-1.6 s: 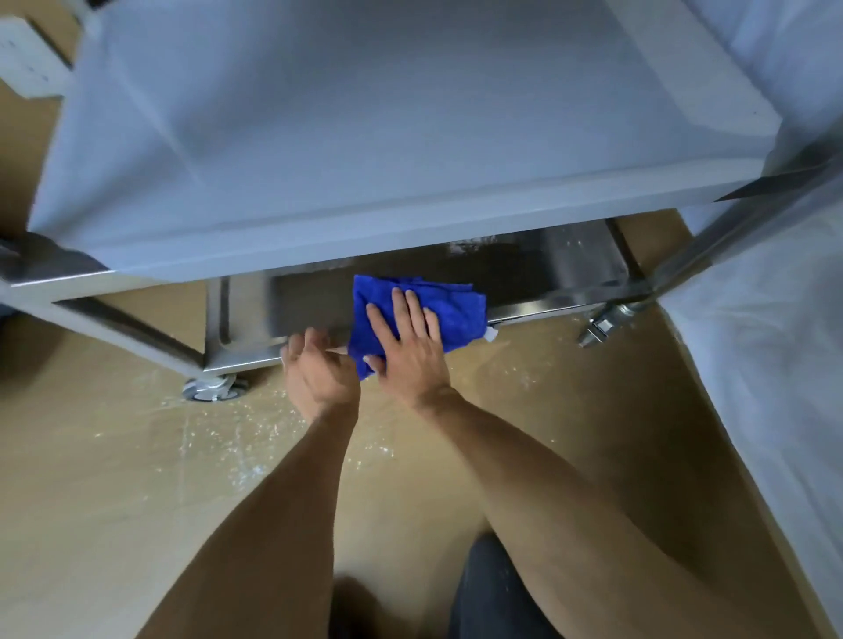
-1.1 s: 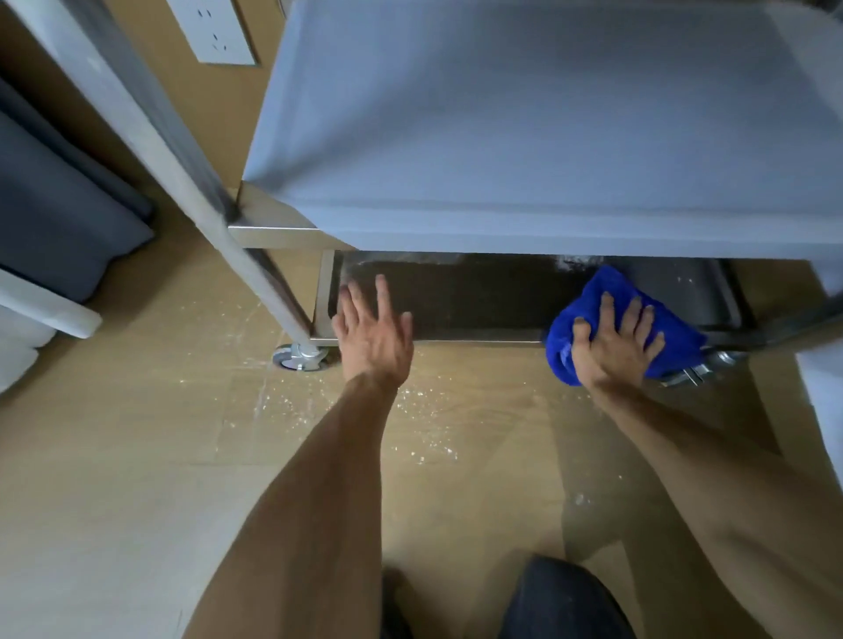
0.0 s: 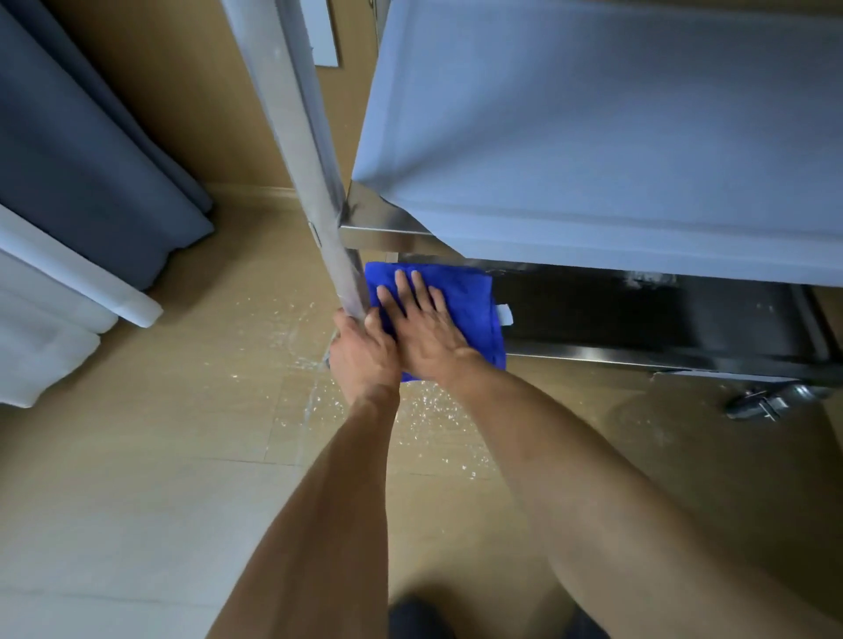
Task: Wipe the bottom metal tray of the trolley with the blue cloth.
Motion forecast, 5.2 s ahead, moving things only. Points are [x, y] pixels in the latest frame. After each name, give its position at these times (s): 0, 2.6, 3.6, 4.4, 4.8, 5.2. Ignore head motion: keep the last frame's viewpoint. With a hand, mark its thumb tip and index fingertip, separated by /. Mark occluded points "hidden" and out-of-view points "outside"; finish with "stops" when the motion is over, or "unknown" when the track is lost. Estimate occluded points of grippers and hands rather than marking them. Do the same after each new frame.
blue cloth: [441, 314] [681, 358] [766, 364] [610, 341] [502, 337] [642, 352]
left hand: [365, 310]/[359, 324] [494, 351]/[468, 318] [588, 333]/[571, 328] [415, 357]/[367, 336] [384, 392]/[328, 359] [396, 386]/[341, 361]
right hand: [388, 333]/[392, 284] [665, 334]/[714, 351] [783, 351]/[819, 383] [555, 327]/[579, 302] [456, 372]/[465, 316] [586, 386]/[615, 333]

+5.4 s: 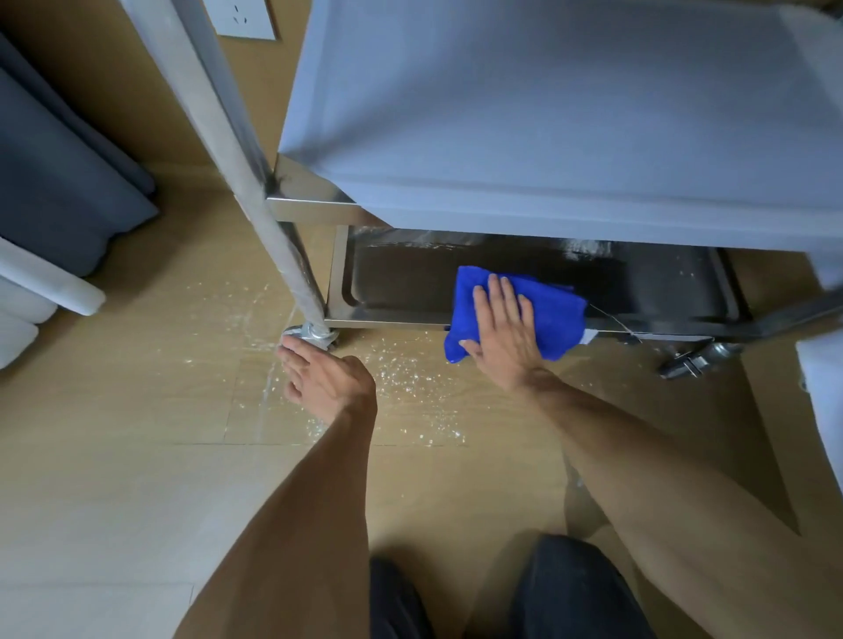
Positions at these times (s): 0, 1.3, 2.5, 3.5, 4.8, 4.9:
blue cloth: [516, 314] [702, 361] [708, 314] [372, 302] [671, 342] [641, 341]
left hand: [332, 362]/[277, 340] [471, 364]/[449, 345] [454, 351]/[433, 317] [329, 343]/[279, 300] [455, 356]/[410, 323] [444, 358]/[399, 323]
right hand: [468, 348]/[486, 293] [708, 352]/[707, 367] [679, 309]/[697, 293] [368, 336]/[359, 289] [663, 351]/[708, 362] [626, 345]/[673, 359]

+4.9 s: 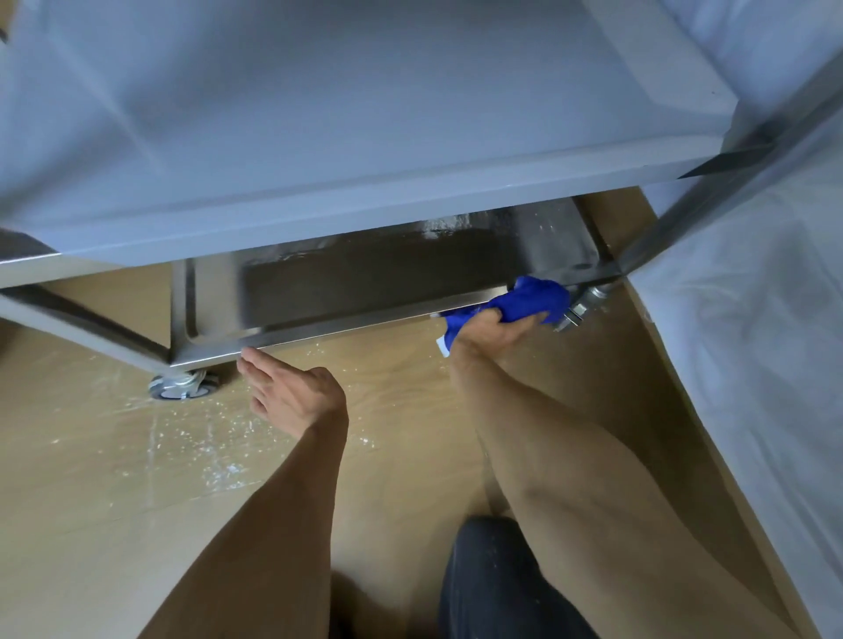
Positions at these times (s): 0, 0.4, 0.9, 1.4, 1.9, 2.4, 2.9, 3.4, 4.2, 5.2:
blue cloth: [508, 307] [368, 327] [325, 338] [191, 345] [432, 303] [585, 276] [514, 257] [555, 253] [426, 253] [444, 251]
left hand: [299, 378]/[241, 354] [219, 409]/[156, 384] [133, 433]/[58, 402] [99, 384]/[89, 341] [201, 387]/[159, 378] [368, 323]/[335, 295] [340, 324]/[314, 289] [348, 311]/[331, 288] [331, 297]/[337, 300] [213, 332]/[200, 325]
right hand: [494, 315]/[543, 317] [337, 357]/[387, 328] [307, 358]/[345, 322] [183, 377]/[192, 325] [435, 306]/[456, 296] [588, 270]/[615, 234] [474, 255]/[489, 233] [540, 256]/[563, 229] [408, 260]/[412, 221] [423, 255]/[449, 229]

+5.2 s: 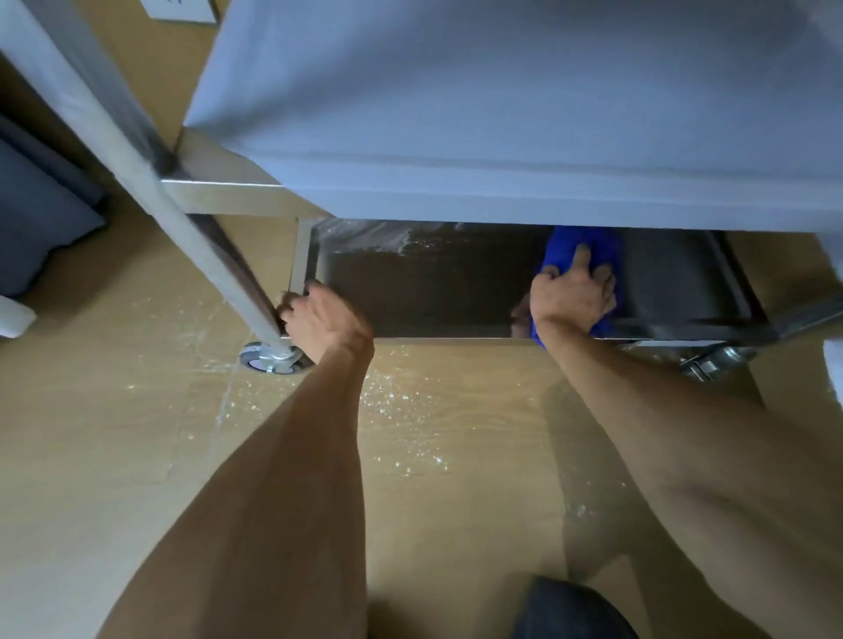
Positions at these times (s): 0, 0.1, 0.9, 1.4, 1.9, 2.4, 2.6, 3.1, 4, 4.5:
blue cloth: [578, 273] [548, 269] [463, 266] [318, 239] [331, 245] [319, 298] [410, 305] [482, 268] [498, 301] [584, 287]
left hand: [324, 308]/[311, 298] [314, 302]/[295, 292] [259, 253]/[193, 270] [250, 276]/[178, 247] [249, 283]/[195, 258] [249, 285]/[188, 267] [252, 292]/[182, 287] [225, 292]/[234, 296] [339, 334]/[307, 327] [433, 322]/[407, 281]
right hand: [557, 273]/[586, 251] [523, 269]/[549, 240] [455, 283]/[474, 243] [306, 247]/[308, 220] [324, 250]/[334, 223] [307, 333]/[314, 294] [400, 328]/[412, 290] [464, 284]/[485, 250] [488, 313]/[511, 290] [531, 289]/[552, 274]

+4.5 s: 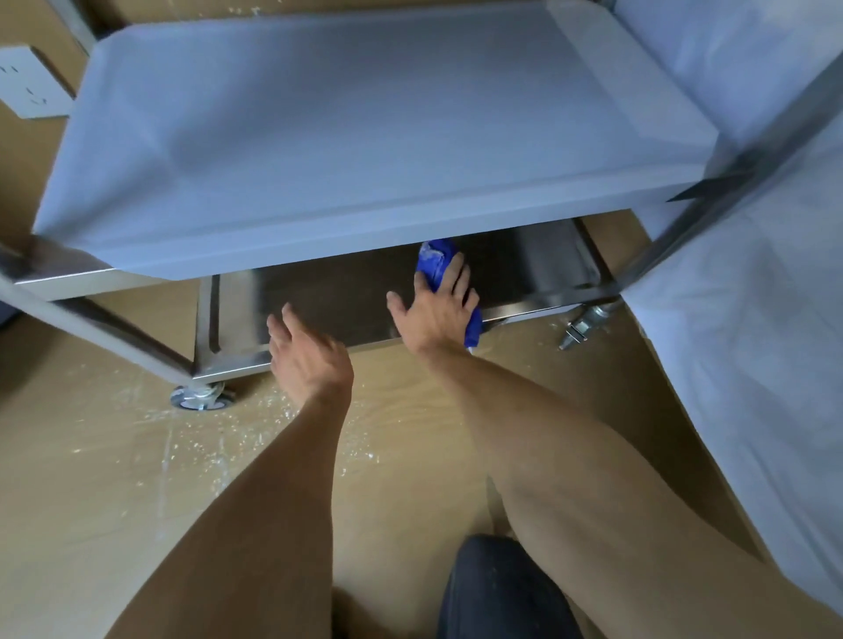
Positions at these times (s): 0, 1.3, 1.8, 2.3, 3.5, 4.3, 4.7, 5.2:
blue cloth: [447, 283] [554, 266] [449, 287] [532, 277] [266, 302] [337, 403] [482, 305] [382, 305]
left hand: [316, 340]/[288, 310] [377, 318]/[361, 305] [379, 315]/[366, 311] [363, 314]/[352, 306] [119, 324]/[115, 346] [318, 357]/[318, 373] [239, 357]/[214, 364] [121, 339]/[125, 355]
right hand: [401, 294]/[422, 277] [523, 285]/[545, 243] [421, 314]/[433, 271] [501, 294]/[526, 255] [262, 327]/[259, 279] [339, 341]/[338, 370] [487, 280]/[514, 264] [358, 325]/[371, 279]

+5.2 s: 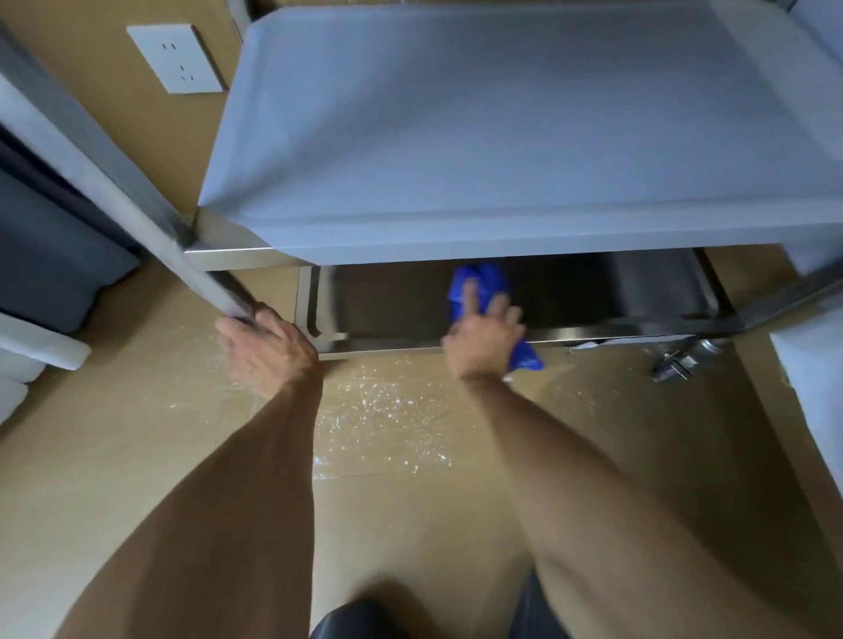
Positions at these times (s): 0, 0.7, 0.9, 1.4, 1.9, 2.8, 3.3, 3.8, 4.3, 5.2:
blue cloth: [486, 310] [510, 303] [442, 286] [346, 368] [480, 434] [422, 306] [348, 446] [517, 314] [428, 304] [347, 331]
left hand: [250, 314]/[248, 329] [246, 313]/[252, 333] [247, 312]/[252, 330] [247, 313]/[249, 330] [406, 372]/[412, 393] [238, 291]/[240, 316] [251, 313]/[237, 318] [258, 317]/[250, 324] [256, 313]/[252, 327] [259, 315]/[249, 331]
right hand: [459, 327]/[478, 281] [508, 290]/[533, 261] [428, 263]/[437, 265] [346, 392]/[320, 366] [492, 420]/[487, 421] [412, 313]/[408, 268] [347, 454]/[345, 410] [515, 283]/[533, 267] [402, 307]/[417, 270] [338, 348]/[325, 304]

